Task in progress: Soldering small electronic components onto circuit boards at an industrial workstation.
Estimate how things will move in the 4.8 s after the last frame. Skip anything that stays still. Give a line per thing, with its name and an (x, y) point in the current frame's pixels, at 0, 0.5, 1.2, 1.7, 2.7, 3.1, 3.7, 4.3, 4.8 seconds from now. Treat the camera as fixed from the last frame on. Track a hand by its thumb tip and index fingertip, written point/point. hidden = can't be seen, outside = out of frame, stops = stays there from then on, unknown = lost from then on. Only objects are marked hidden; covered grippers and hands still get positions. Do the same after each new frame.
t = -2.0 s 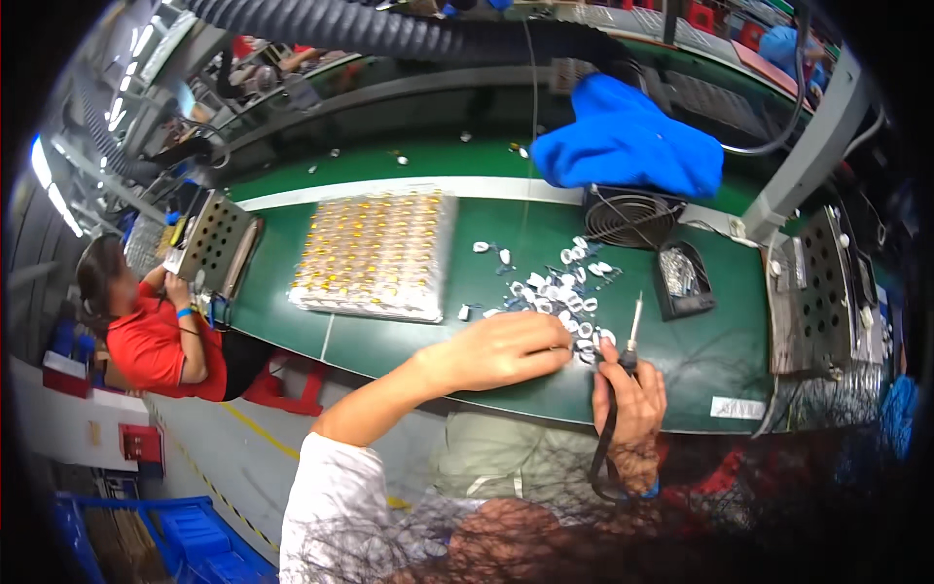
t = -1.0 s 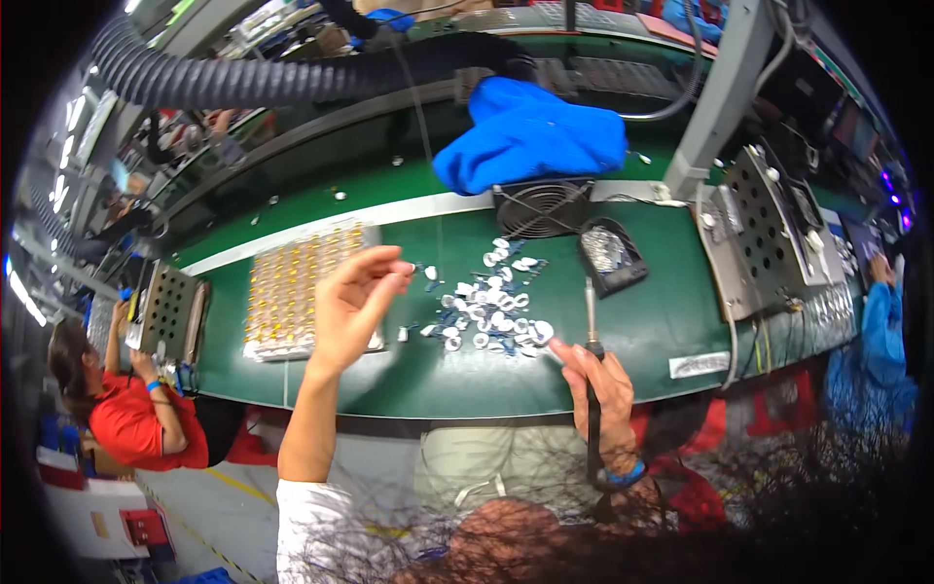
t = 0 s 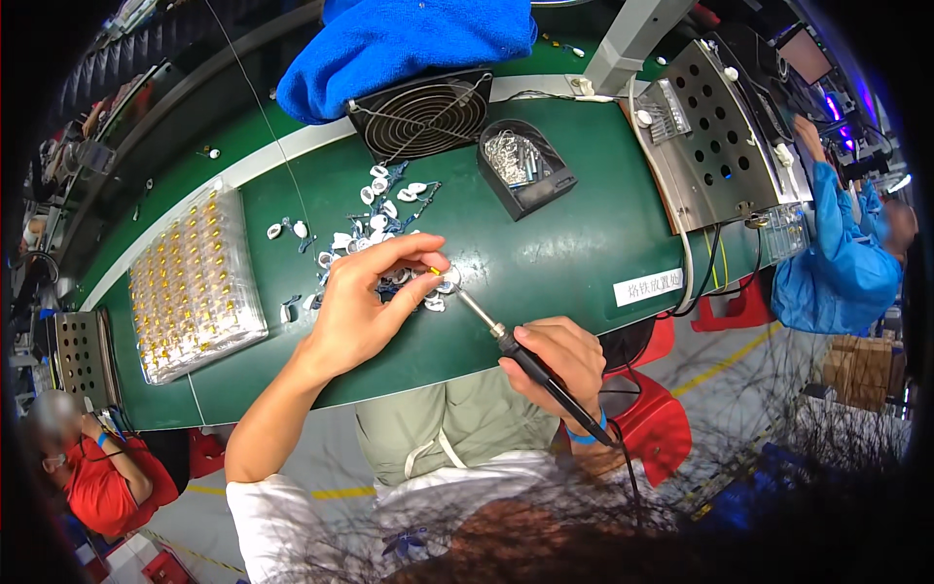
black-handled soldering iron: (517, 352) (512, 351) (518, 352) (520, 352) (515, 351) (514, 352) (515, 352) (556, 314) (531, 266)
left hand: (431, 278)/(437, 241) (431, 282)/(438, 240) (430, 285)/(437, 240) (430, 285)/(443, 251) (432, 290)/(437, 266) (432, 289)/(436, 266) (430, 285)/(438, 265) (425, 292)/(430, 273) (223, 137)/(221, 126)
right hand: (501, 357)/(520, 330) (500, 355)/(514, 330) (504, 360)/(524, 334) (505, 359)/(526, 333) (502, 357)/(519, 331) (502, 358)/(517, 331) (503, 359)/(521, 334) (526, 317)/(549, 284) (508, 296)/(521, 250)

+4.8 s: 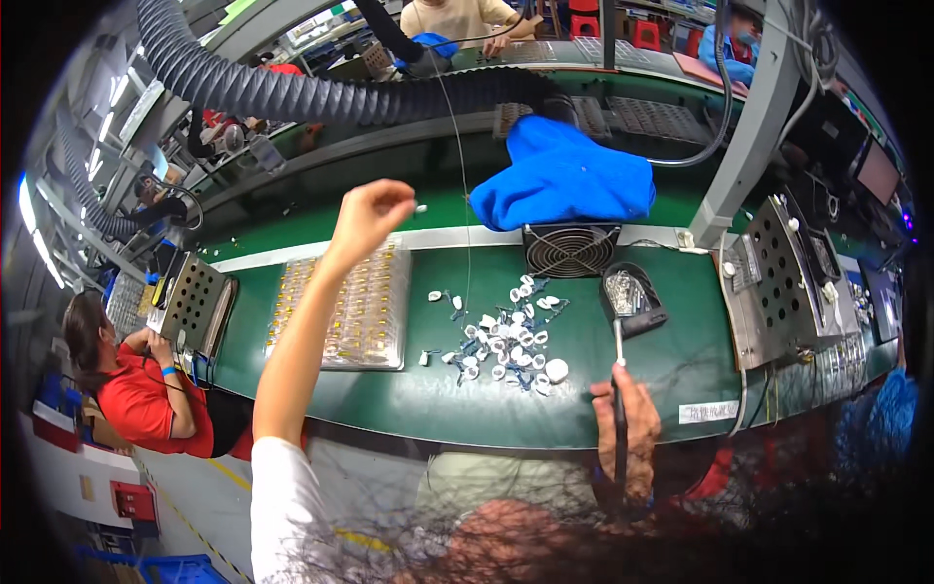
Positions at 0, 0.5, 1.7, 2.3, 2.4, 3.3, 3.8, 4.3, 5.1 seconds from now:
black-handled soldering iron: (619, 377) (623, 388) (589, 390) (599, 387) (607, 395) (594, 436) stops
left hand: (407, 206)/(406, 196) (357, 217)/(361, 208) (457, 383)/(476, 372) (290, 310)/(292, 295) (346, 307)/(347, 289) (545, 366)/(560, 349) (547, 368)/(559, 352) (547, 369)/(560, 352) (540, 370)/(564, 340)
right hand: (596, 398)/(615, 362) (597, 405)/(618, 375) (569, 404)/(562, 381) (567, 401)/(572, 383) (571, 403)/(577, 383) (585, 441)/(605, 419) stops

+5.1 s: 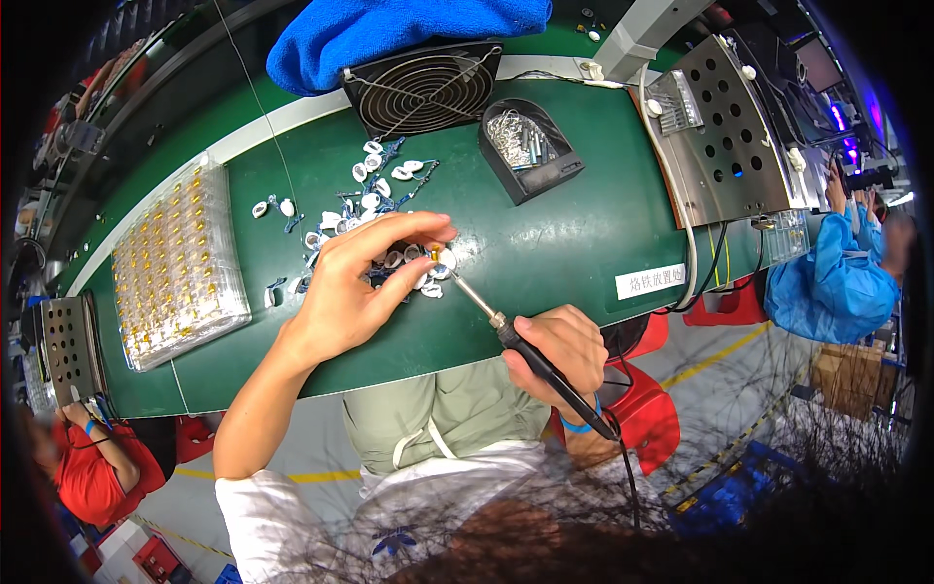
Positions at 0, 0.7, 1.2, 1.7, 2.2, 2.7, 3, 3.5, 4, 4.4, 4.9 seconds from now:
black-handled soldering iron: (514, 340) (510, 342) (512, 340) (513, 341) (509, 340) (517, 339) (557, 232) (505, 262) (512, 277) (522, 276) (473, 277)
white earbud shell with circuit board: (441, 269) (441, 269) (441, 269) (441, 269) (441, 269) (441, 269) (435, 263) (333, 163) (249, 83) stops
white earbud shell with circuit board: (260, 209) (260, 209) (260, 209) (260, 209) (260, 209) (260, 209) (260, 209) (260, 209) (265, 204) (404, 266) (422, 274)
small gold button battery: (435, 254) (434, 255) (435, 253) (436, 260) (435, 258) hidden hidden hidden (243, 92) stops
right hand: (504, 348)/(520, 319) (499, 348)/(514, 318) (502, 347)/(518, 318) (500, 346)/(516, 317) (499, 344)/(513, 317) (503, 347)/(523, 316) (539, 250)/(547, 205) (486, 286)/(496, 250) (490, 294)/(507, 257) (487, 297)/(484, 280) (455, 299)/(446, 287)

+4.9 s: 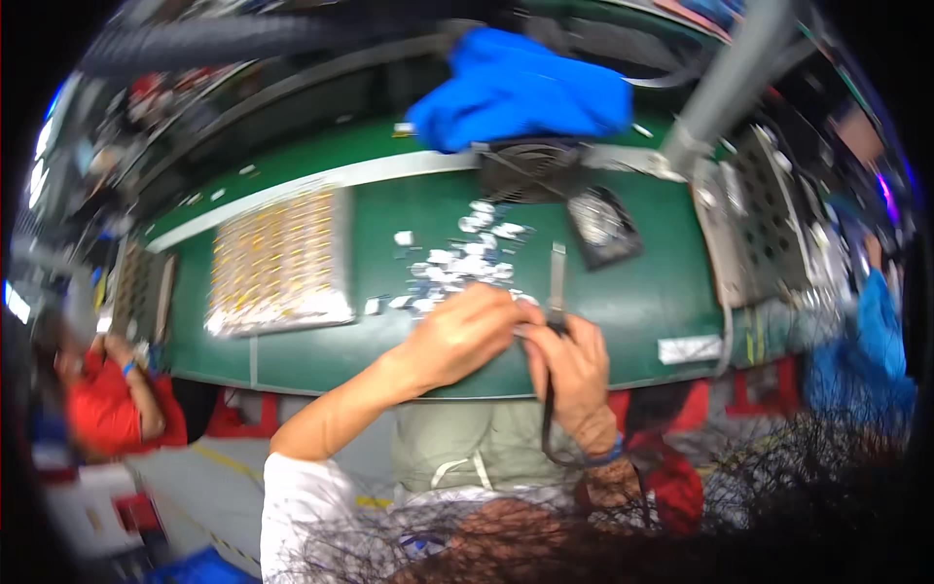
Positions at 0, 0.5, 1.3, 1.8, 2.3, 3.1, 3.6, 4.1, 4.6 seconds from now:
black-handled soldering iron: (556, 327) (585, 321) (595, 372) (580, 381) (575, 381) (578, 383) (571, 383) (578, 383) (570, 383)
left hand: (512, 328)/(523, 318) (248, 292)/(245, 278) (513, 289)/(523, 280) (521, 304)/(530, 295) stops
right hand: (537, 344)/(535, 330) (550, 343)/(551, 326) (580, 390)/(601, 349) (569, 384)/(590, 363) (565, 384)/(583, 361) (567, 384)/(586, 361) (562, 385)/(579, 362) (567, 386)/(586, 363) (561, 385)/(575, 363)

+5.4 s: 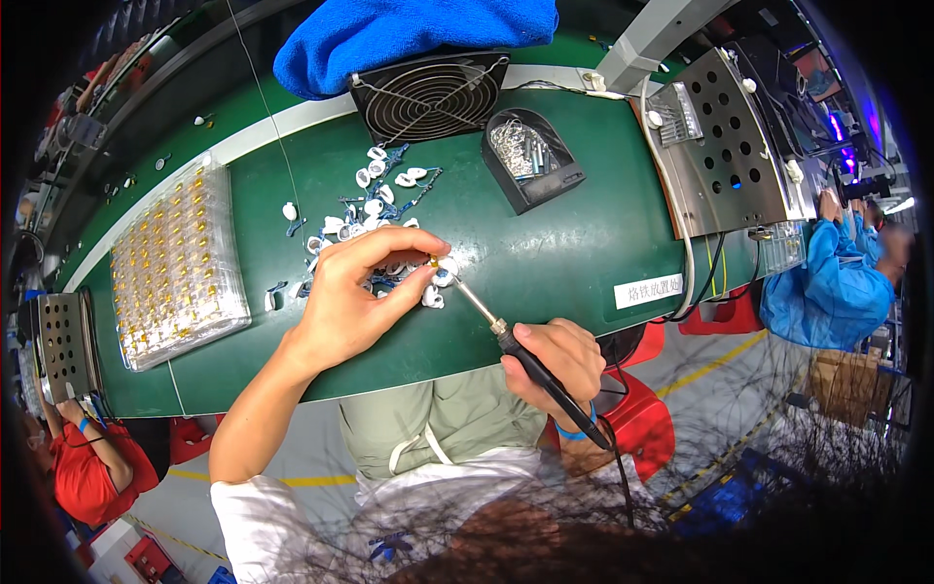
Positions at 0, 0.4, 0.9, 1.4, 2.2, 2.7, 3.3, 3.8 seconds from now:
left hand: (424, 273)/(435, 247) (424, 268)/(437, 244) (423, 268)/(439, 251) (423, 276)/(444, 265) stops

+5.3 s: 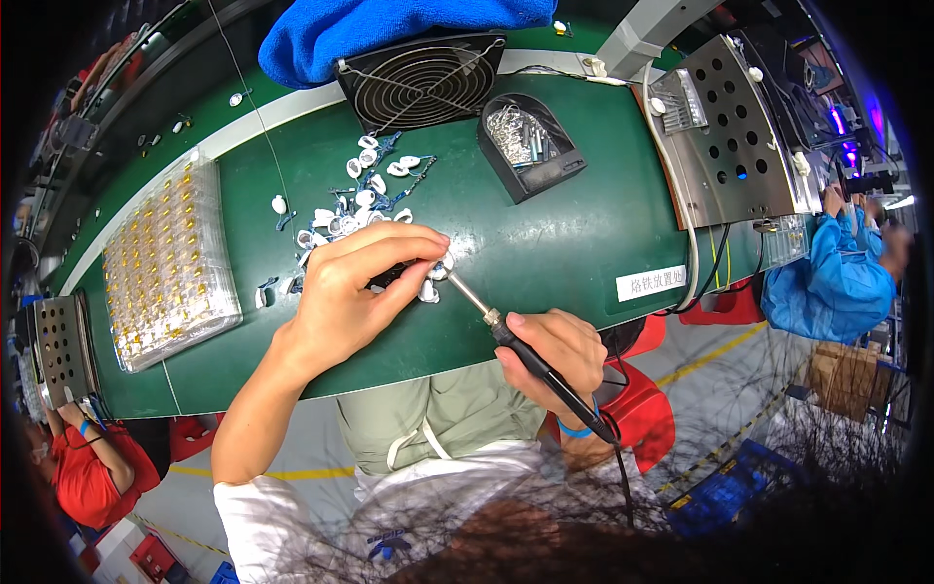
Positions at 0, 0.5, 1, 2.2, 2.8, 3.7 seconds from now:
black-handled soldering iron: (508, 339) (507, 338) (509, 341) (548, 244) (559, 264) (495, 279)
white earbud shell with circuit board: (438, 270) (438, 270) (438, 270) (199, 153) hidden hidden
right hand: (500, 345)/(512, 315) (499, 346)/(511, 317) (498, 348)/(514, 318) (516, 271)/(537, 229) (525, 283)/(548, 253) (467, 294)/(459, 279)

